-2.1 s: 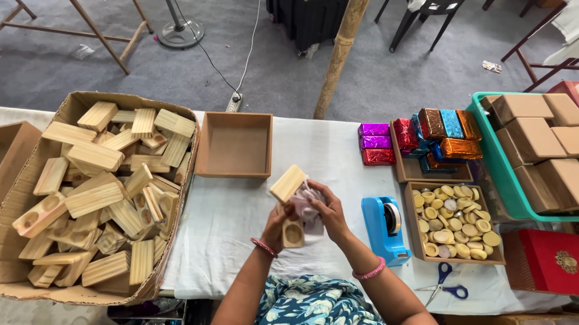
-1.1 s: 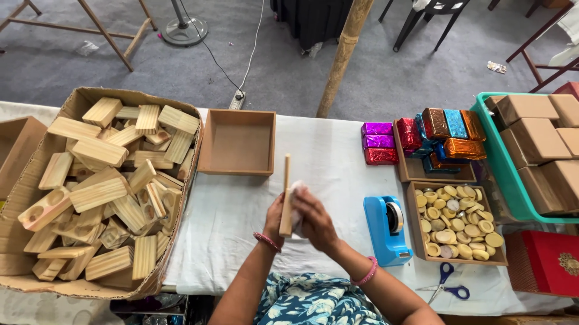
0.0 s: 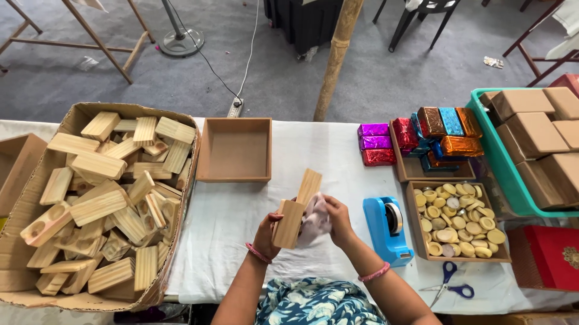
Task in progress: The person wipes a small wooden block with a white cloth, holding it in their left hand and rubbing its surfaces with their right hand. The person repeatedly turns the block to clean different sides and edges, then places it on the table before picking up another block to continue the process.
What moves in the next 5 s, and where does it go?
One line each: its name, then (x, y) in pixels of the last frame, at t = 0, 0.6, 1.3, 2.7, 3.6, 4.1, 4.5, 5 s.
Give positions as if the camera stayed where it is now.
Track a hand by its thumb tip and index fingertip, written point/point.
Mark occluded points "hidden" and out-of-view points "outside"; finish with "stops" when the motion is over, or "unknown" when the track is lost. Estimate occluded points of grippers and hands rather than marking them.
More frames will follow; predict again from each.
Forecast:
wooden block with swivel lid: (295, 211) (273, 204) (277, 201) (284, 189) (299, 230) (298, 232) (295, 223) (289, 222)
white cloth: (315, 218) (292, 223) (310, 218) (284, 202) (312, 210) (329, 226) (335, 201) (320, 213)
left hand: (280, 214)/(296, 200) (266, 198)/(276, 189) (274, 195)/(278, 190) (266, 197)/(285, 187) (305, 211)/(312, 196) (300, 224)/(307, 206) (287, 214)/(297, 206) (282, 213)/(288, 205)
right hand: (320, 208)/(316, 196) (294, 238)/(293, 236) (290, 234)/(291, 233) (282, 228)/(286, 200) (298, 223)/(300, 193) (321, 185)/(318, 180) (357, 173)/(350, 181) (323, 222)/(321, 208)

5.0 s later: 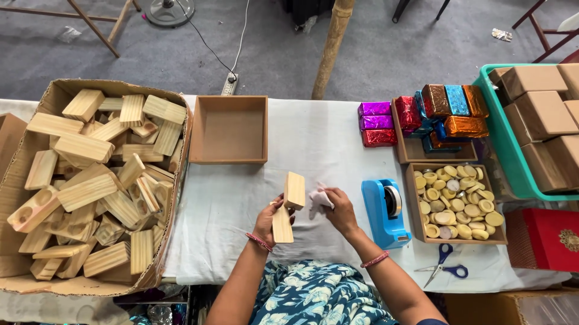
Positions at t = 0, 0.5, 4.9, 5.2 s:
wooden block with swivel lid: (288, 209) (292, 214) (293, 190) (293, 183)
white cloth: (319, 200) (309, 186) (306, 202) (297, 199)
left hand: (280, 201)/(287, 192) (299, 214)/(301, 196) unknown
right hand: (322, 209)/(321, 195) (311, 182)/(320, 162) (306, 214)/(315, 185) (295, 211)/(302, 193)

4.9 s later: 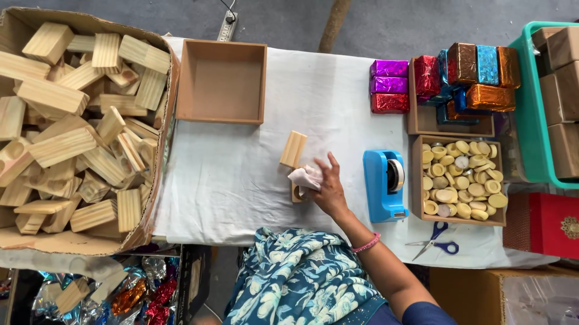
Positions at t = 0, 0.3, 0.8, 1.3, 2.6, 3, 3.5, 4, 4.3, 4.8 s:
wooden block with swivel lid: (293, 164) (294, 155) (293, 143) (281, 148) (292, 157) (273, 148) (291, 185) (287, 190) (296, 179) (274, 144)
white cloth: (306, 178) (297, 172) (297, 160) (290, 174) (271, 194) (271, 187) (304, 152) (304, 156) (324, 154) (289, 180)
right hand: (305, 191)/(317, 161) (293, 185)/(302, 167) (297, 170)/(294, 158) (295, 186)/(292, 183) (277, 203)/(269, 187) (283, 197)/(276, 175) (309, 149)/(320, 127) (316, 147)/(322, 130) (329, 140)/(318, 137) (282, 192)/(286, 176)

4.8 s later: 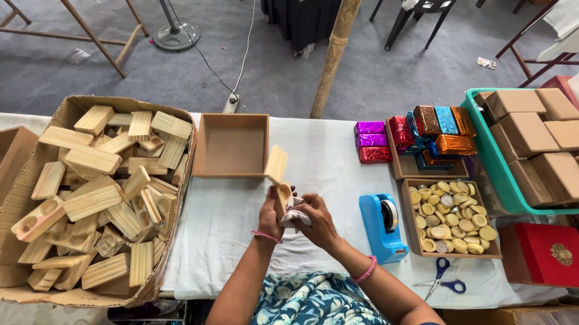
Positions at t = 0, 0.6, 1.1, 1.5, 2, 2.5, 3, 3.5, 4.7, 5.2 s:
wooden block with swivel lid: (280, 185) (298, 194) (301, 191) (306, 216) (303, 205) (302, 202) (285, 199) (298, 217) (289, 192) (297, 212)
white cloth: (295, 214) (310, 210) (309, 217) (317, 179) (323, 192) (287, 179) (306, 191) (321, 170) (294, 208) (299, 180)
left hand: (269, 187)/(286, 183) (290, 195)/(292, 183) (291, 195)/(295, 184) (301, 200)/(311, 195) (294, 201)/(298, 195) (283, 190)/(300, 181) (285, 206)/(284, 188) (303, 223)/(310, 199) (278, 194)/(290, 188) (292, 200)/(298, 187)
right hand: (290, 225)/(293, 210) (307, 203)/(303, 199) (306, 208)/(301, 201) (313, 188)/(319, 171) (326, 177)/(320, 176) (294, 193)/(305, 170) (308, 199)/(308, 185) (313, 186)/(312, 178) (292, 217)/(288, 200) (302, 187)/(305, 167)

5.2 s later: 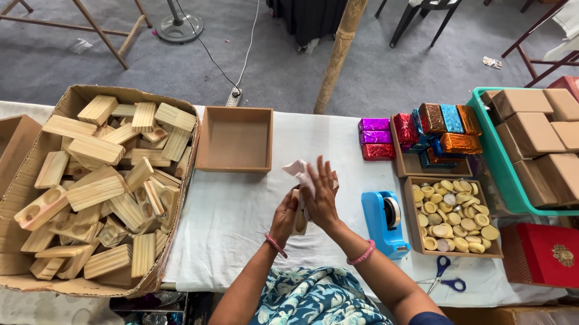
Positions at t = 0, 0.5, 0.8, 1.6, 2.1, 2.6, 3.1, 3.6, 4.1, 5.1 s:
wooden block with swivel lid: (299, 209) (298, 205) (299, 200) (303, 193) (302, 191) (306, 201) (277, 186) (300, 183) (294, 192) (310, 214)
white cloth: (302, 177) (309, 158) (315, 185) (309, 170) (313, 215) (313, 224) (302, 193) (301, 228) (313, 213) (323, 184)
left hand: (295, 198)/(301, 185) (293, 195)/(299, 182) (293, 197)/(298, 184) (285, 190)/(297, 181) (283, 190)/(296, 189) (296, 203)/(301, 206) (275, 189)/(284, 185) (292, 194)/(287, 185) (288, 193)/(291, 193) (299, 204)/(316, 209)
right hand: (305, 185)/(309, 164) (308, 181)/(307, 168) (320, 180)/(318, 169) (289, 201)/(288, 183) (312, 190)/(309, 179) (307, 203)/(302, 191) (290, 226)/(295, 199) (310, 199)/(302, 193) (311, 184)/(308, 184) (317, 185)/(317, 178)

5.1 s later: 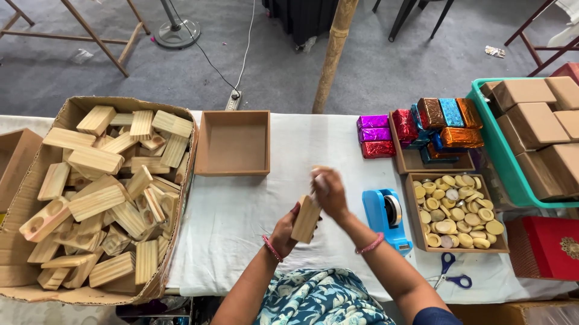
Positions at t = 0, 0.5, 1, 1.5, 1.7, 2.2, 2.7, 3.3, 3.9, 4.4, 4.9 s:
wooden block with swivel lid: (308, 213) (306, 208) (302, 211) (310, 190) (302, 190) (294, 206) (310, 216) (300, 205) (296, 212) (296, 207) (316, 203)
white cloth: (318, 182) (324, 173) (307, 174) (289, 189) (291, 188) (301, 193) (340, 187) (307, 244) (304, 193) (302, 203) (326, 213)
left hand: (296, 203)/(313, 207) (291, 203)/(309, 209) (290, 201)/(308, 205) (288, 202)/(302, 199) (291, 206)/(298, 198) (278, 197)/(298, 196) (291, 210)/(309, 214) (284, 209)/(311, 208) (280, 201)/(289, 205) (282, 195)/(293, 186) (311, 194)/(314, 187)
right hand: (313, 184)/(312, 177) (323, 170)/(325, 160) (298, 183)/(302, 172) (291, 201)/(293, 185) (286, 203)/(284, 191) (297, 208)/(297, 195) (333, 186)/(339, 178) (309, 250)/(301, 237) (305, 209)/(303, 199) (300, 211)/(305, 200) (323, 213)/(325, 197)

